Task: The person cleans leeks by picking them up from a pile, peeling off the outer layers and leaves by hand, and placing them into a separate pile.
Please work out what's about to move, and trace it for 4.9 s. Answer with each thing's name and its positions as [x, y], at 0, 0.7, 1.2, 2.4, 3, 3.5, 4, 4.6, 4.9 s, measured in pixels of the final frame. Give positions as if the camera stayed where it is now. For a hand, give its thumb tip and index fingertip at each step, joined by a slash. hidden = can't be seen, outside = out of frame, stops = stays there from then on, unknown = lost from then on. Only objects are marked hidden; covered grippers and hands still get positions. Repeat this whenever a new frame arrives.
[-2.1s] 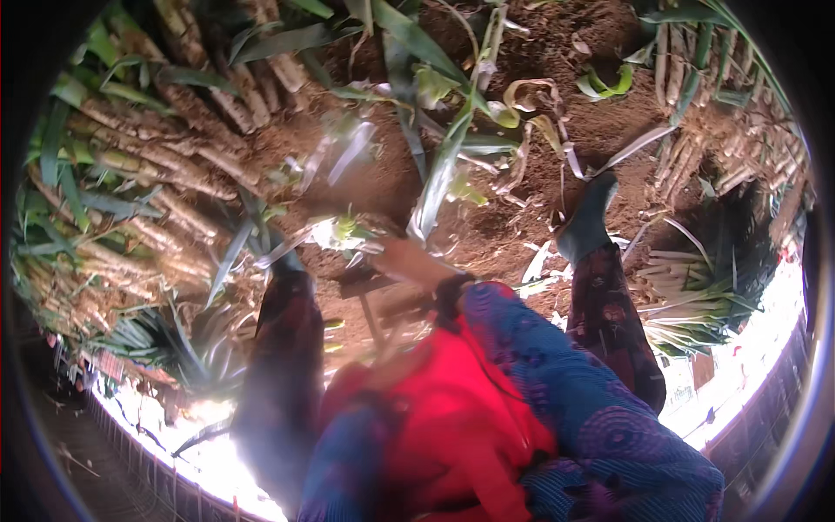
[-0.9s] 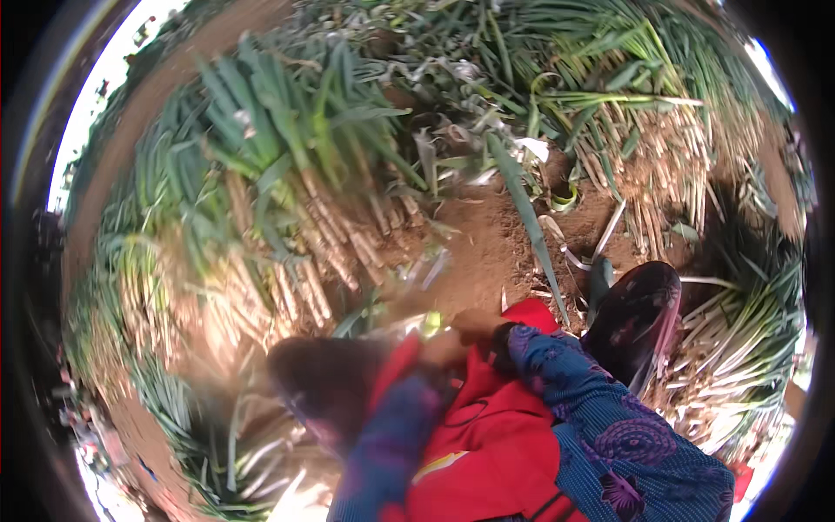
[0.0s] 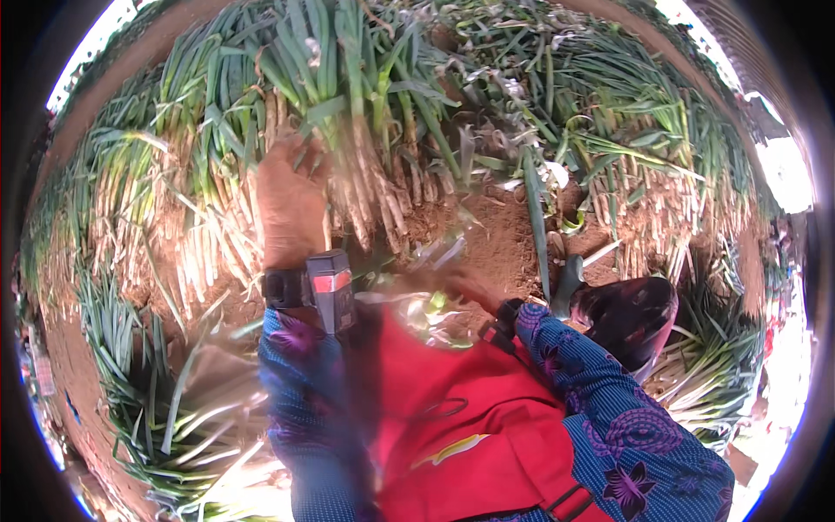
large leek with white stalk and green leaves: hidden hidden hidden [329, 121] [307, 123] [400, 112] [472, 124] [504, 132] [515, 137]
left hand: [286, 137]/[291, 134] [274, 139]/[284, 129] [278, 143]/[289, 135] [277, 145]/[287, 136] [272, 155]/[281, 149] [392, 154]/[388, 156] [446, 143]/[431, 126] [455, 145]/[438, 123] [454, 157]/[450, 145]
right hand: [449, 280]/[445, 281] [374, 278]/[364, 260] [386, 313]/[383, 301] [375, 248]/[383, 237] [342, 235]/[333, 250] [495, 264]/[487, 279] [527, 303]/[517, 312] [522, 294]/[511, 292] [517, 284]/[508, 282]

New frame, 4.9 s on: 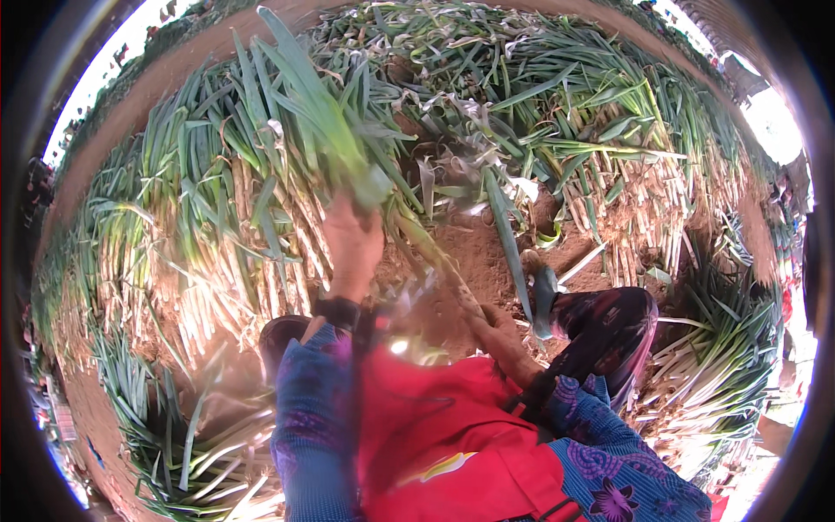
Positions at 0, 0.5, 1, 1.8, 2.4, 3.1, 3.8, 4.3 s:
large leek with white stalk and green leaves: [378, 189] [418, 208] [398, 196] [400, 195] [426, 189] [356, 182] [350, 198] [326, 223]
left hand: [376, 206]/[369, 195] [526, 280]/[531, 242] [387, 208]/[357, 191] [440, 254]/[435, 249] [420, 282]/[423, 279] [352, 173]/[358, 166] [390, 205]/[365, 191] [369, 221]/[352, 204]
right hand: [468, 315]/[463, 313] [462, 312]/[455, 311] [468, 311]/[463, 296] [474, 307]/[474, 294] [471, 302]/[464, 295] [456, 269]/[452, 262] [393, 223]/[394, 222] [384, 234]/[389, 241]

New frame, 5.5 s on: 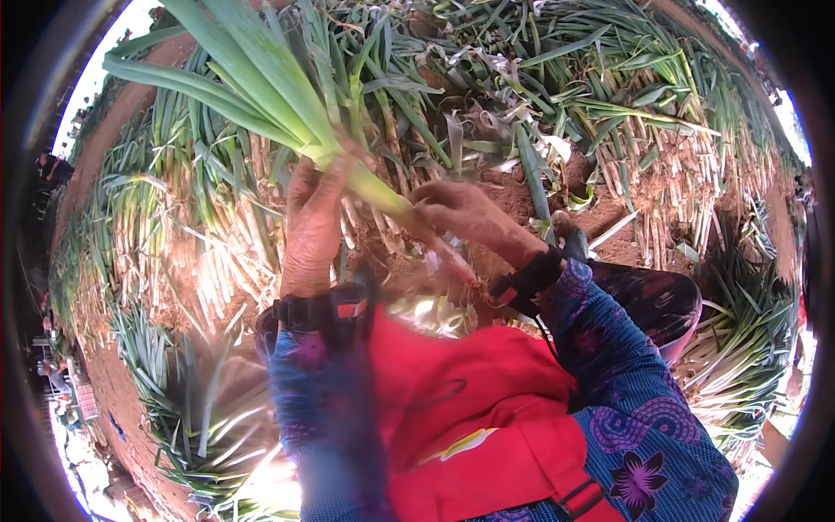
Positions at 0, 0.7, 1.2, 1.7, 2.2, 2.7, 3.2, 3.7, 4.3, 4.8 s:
large leek with white stalk and green leaves: [333, 159] [361, 176] [273, 160] [340, 153] [345, 144] [380, 162] [407, 169] [395, 174] [459, 159] [585, 146]
left hand: [341, 155]/[351, 141] [364, 176]/[375, 149] [272, 154]/[283, 135] [342, 146]/[349, 133] [342, 140]/[360, 127] [366, 142]/[381, 131] [414, 168]/[415, 147] [390, 166]/[395, 144] [434, 161]/[437, 138] [565, 187]/[565, 173]
right hand: [426, 211]/[420, 201] [429, 240]/[419, 239] [553, 219]/[548, 218] [425, 209]/[424, 177] [439, 218]/[437, 194] [420, 181]/[412, 173] [414, 192]/[411, 169] [436, 189]/[429, 193] [491, 175]/[471, 161] [575, 129]/[560, 125]

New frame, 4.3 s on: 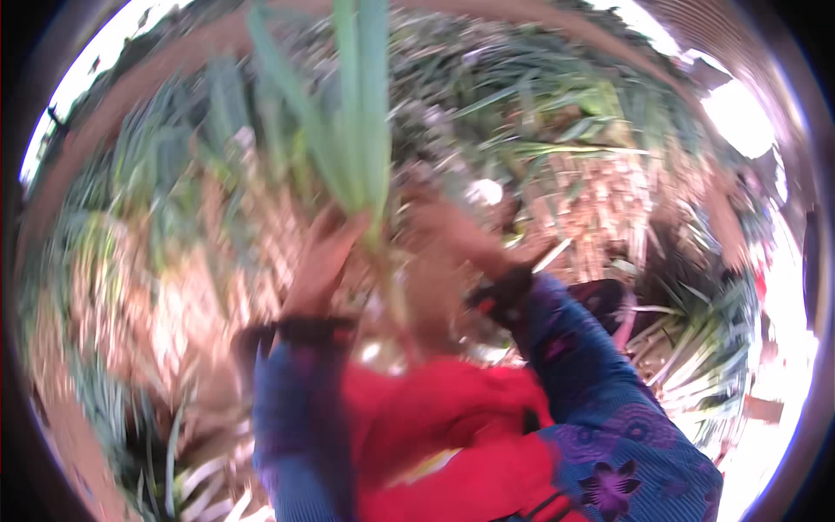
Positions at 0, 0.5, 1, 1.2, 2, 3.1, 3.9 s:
large leek with white stalk and green leaves: [368, 222] [474, 192] [495, 191] [529, 188] [536, 222] [590, 215] [593, 210]
left hand: [346, 225]/[348, 206] [460, 230]/[460, 219] [480, 220]/[475, 212] [492, 210]/[487, 201] [492, 235]/[500, 238] [383, 264]/[382, 264] [292, 219]/[288, 204]
right hand: [396, 232]/[379, 223] [461, 179]/[449, 179] [498, 178]/[489, 177] [536, 170]/[515, 172] [571, 200]/[536, 212] [620, 198]/[600, 205] [627, 190]/[610, 187]

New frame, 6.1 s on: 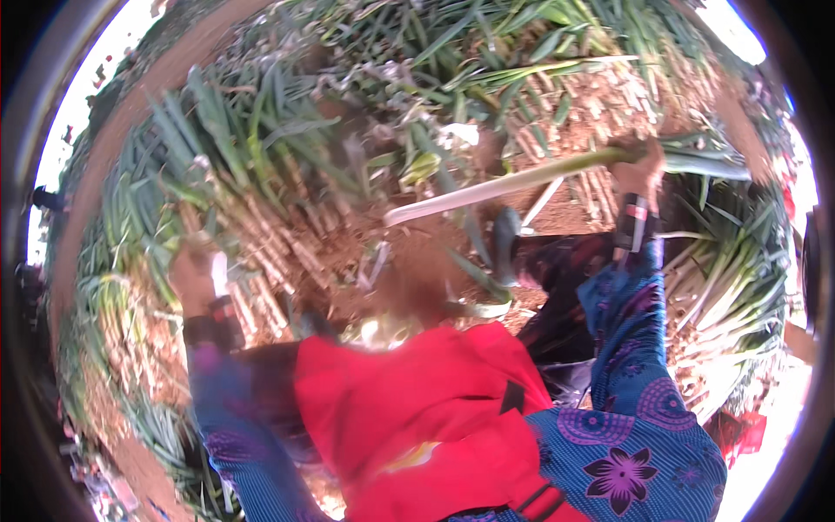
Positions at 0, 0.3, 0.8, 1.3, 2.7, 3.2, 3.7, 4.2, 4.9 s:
large leek with white stalk and green leaves: [600, 158] [570, 138] [548, 132] [522, 145] [530, 116] [576, 111] [596, 132] [568, 111] [549, 127]
left hand: [197, 245]/[199, 242] [455, 180]/[451, 142] [510, 175]/[504, 148] [507, 200]/[495, 177] [479, 180]/[477, 176] [394, 189]/[408, 185] [322, 220]/[315, 209] [495, 194]/[489, 171] [497, 217]/[488, 208]
right hand: [645, 135]/[634, 134] [597, 107]/[583, 112] [584, 97]/[546, 91] [554, 98]/[522, 93] [540, 95]/[517, 93] [610, 91]/[569, 81] [639, 103]/[613, 104] [598, 88]/[579, 88] [575, 90]/[538, 91]

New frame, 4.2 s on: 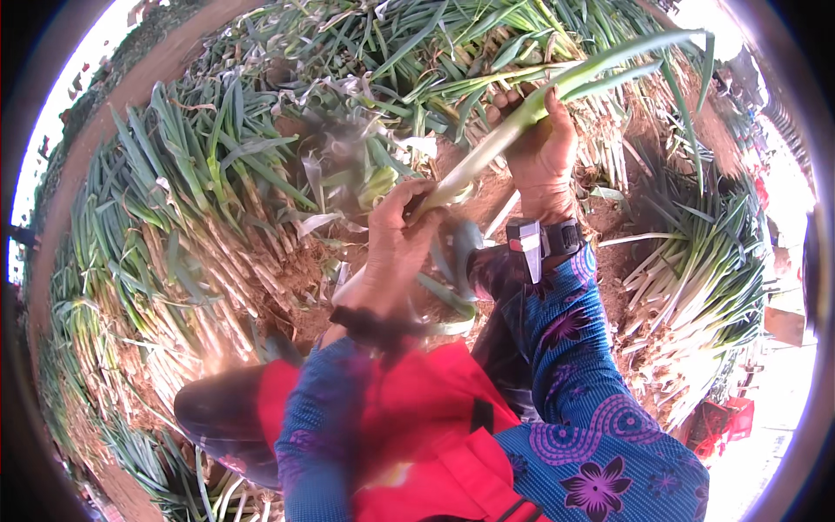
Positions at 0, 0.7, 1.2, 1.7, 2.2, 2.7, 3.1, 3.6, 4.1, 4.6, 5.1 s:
large leek with white stalk and green leaves: [522, 117] [501, 136] [528, 135] [538, 135] [539, 151] [535, 148] [549, 142] [546, 145] [545, 142] [532, 154] [534, 124]
left hand: [444, 211]/[437, 186] [448, 235]/[438, 226] [355, 222]/[351, 218] [212, 298]/[211, 292] [376, 287]/[372, 252] [330, 264]/[337, 257] [213, 275]/[220, 265] [390, 250]/[385, 228] [397, 267]/[385, 253] [393, 267]/[387, 260] [383, 259]/[375, 246]
right hand: [556, 90]/[535, 92] [529, 94]/[488, 97] [568, 98]/[535, 95] [589, 106]/[561, 101] [587, 110]/[563, 108] [580, 114]/[560, 116] [601, 111]/[578, 105] [589, 109]/[568, 110] [586, 107]/[559, 102] [564, 118]/[556, 126] [566, 109]/[543, 105]

